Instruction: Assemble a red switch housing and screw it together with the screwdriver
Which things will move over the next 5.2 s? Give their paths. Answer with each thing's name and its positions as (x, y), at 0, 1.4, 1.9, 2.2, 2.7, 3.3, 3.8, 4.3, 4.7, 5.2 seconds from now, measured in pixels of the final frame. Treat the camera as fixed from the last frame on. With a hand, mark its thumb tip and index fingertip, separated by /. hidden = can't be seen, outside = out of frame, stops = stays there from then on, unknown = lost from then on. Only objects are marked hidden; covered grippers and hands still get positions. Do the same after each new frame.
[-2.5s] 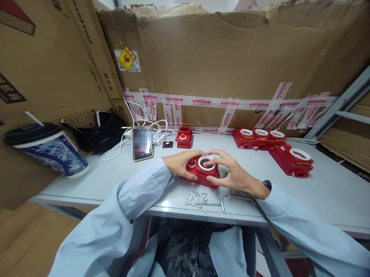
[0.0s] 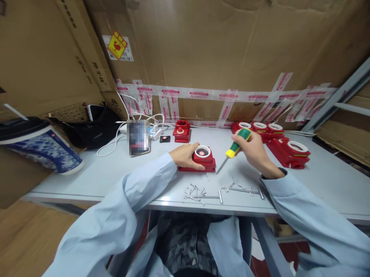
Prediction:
green and yellow screwdriver: (234, 148) (235, 136) (232, 139) (230, 136) (220, 129) (214, 128) stops
right hand: (230, 135)/(236, 137) (238, 125)/(244, 128) (234, 127)/(240, 130) (231, 125)/(237, 128) (215, 123)/(219, 121) (208, 123)/(208, 115) (206, 117)/(209, 114) (209, 123)/(207, 113) (208, 123)/(206, 114) (208, 127)/(214, 119)

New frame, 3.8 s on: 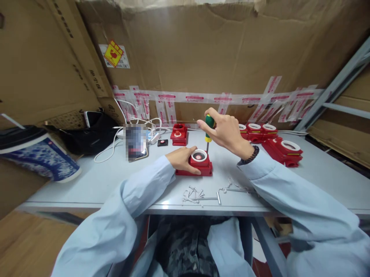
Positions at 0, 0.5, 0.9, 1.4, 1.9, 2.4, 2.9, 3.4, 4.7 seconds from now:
right hand: (202, 121)/(204, 117) (205, 126)/(202, 116) (204, 126)/(202, 117) (204, 130)/(210, 122) (205, 131)/(206, 117) (204, 121)/(213, 120) (205, 123)/(209, 120) (201, 117)/(215, 121) (209, 128)/(203, 126)

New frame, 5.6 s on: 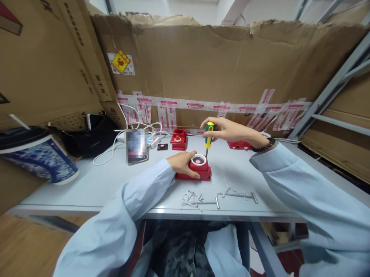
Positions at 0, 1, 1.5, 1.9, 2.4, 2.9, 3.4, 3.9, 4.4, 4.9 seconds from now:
green and yellow screwdriver: (209, 137) (214, 161) (214, 161) (227, 148) (227, 145) (216, 147) (214, 147) (211, 146) (214, 145) (211, 146)
left hand: (200, 178)/(195, 162) (199, 179)/(195, 162) (200, 179)/(196, 162) (199, 179)/(195, 162) (200, 179)/(195, 162) (199, 179)/(195, 162) (199, 179)/(196, 162) (199, 179)/(197, 162) (199, 179)/(202, 154) (202, 174)/(204, 155)
right hand: (205, 134)/(202, 131) (209, 148)/(214, 151) (207, 149)/(213, 150) (224, 130)/(230, 134) (226, 131)/(230, 134) (210, 140)/(213, 133) (209, 140)/(209, 135) (206, 141)/(202, 137) (207, 139)/(210, 137) (202, 142)/(204, 136)

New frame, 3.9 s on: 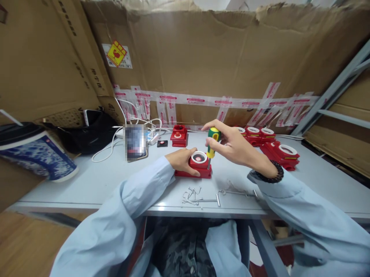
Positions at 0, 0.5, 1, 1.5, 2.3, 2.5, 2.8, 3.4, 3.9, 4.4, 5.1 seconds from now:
green and yellow screwdriver: (212, 143) (215, 141) (212, 143) (214, 144) (215, 144) (215, 144) (214, 143) (213, 143) (214, 143) (215, 143) (208, 129)
left hand: (200, 176)/(198, 159) (200, 176)/(203, 151) (203, 171)/(205, 152) (204, 172)/(207, 154) (203, 172)/(206, 154) (203, 172)/(206, 154) (204, 172)/(207, 154) (204, 172)/(207, 154) (203, 172)/(207, 153) (204, 172)/(207, 154) (195, 160)/(197, 138)
right hand: (207, 138)/(203, 133) (208, 136)/(211, 133) (203, 138)/(205, 133) (207, 136)/(208, 130) (210, 136)/(209, 130) (209, 143)/(207, 135) (211, 140)/(207, 132) (212, 148)/(204, 131) (205, 143)/(213, 132) (208, 150)/(210, 137) (204, 129)/(204, 119)

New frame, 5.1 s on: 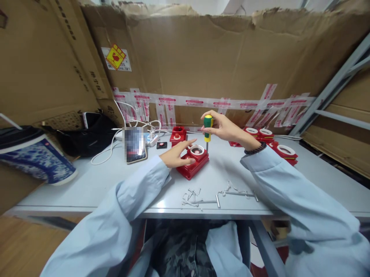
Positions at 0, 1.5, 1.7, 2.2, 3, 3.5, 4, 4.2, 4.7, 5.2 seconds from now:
green and yellow screwdriver: (208, 131) (217, 145) (219, 142) (219, 141) (204, 143) (207, 141) (202, 142) (205, 140) (208, 141) (207, 142)
left hand: (195, 161)/(196, 140) (191, 173)/(194, 142) (193, 174)/(194, 142) (193, 173)/(195, 142) (197, 169)/(199, 141) (206, 152)/(204, 144) (211, 152)/(207, 148) (212, 151)/(202, 141) (213, 151)/(203, 143) (211, 151)/(201, 146)
right hand: (204, 131)/(203, 121) (215, 142)/(219, 130) (216, 138)/(222, 127) (217, 137)/(222, 127) (197, 142)/(197, 134) (207, 134)/(201, 125) (202, 139)/(198, 128) (199, 140)/(205, 128) (200, 137)/(206, 132) (198, 137)/(202, 133)

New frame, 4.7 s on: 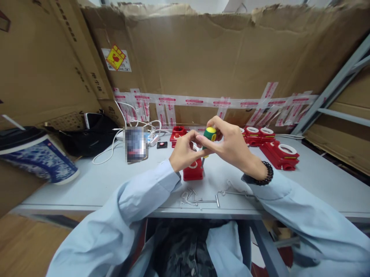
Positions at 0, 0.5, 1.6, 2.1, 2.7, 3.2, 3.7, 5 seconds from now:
green and yellow screwdriver: (208, 141) (207, 142) (207, 141) (206, 142) (207, 142) (204, 143) (204, 142) (210, 158)
left hand: (213, 150)/(203, 142) (211, 150)/(201, 145) (212, 151)/(205, 146) (212, 151)/(209, 143) (212, 152)/(209, 146) (189, 168)/(200, 144) (192, 170)/(200, 145) (198, 177)/(200, 143)
right hand: (199, 137)/(205, 131) (197, 137)/(202, 132) (199, 137)/(201, 133) (207, 139)/(197, 132) (196, 135)/(210, 135) (198, 140)/(196, 134) (197, 136)/(203, 131) (207, 146)/(212, 148)

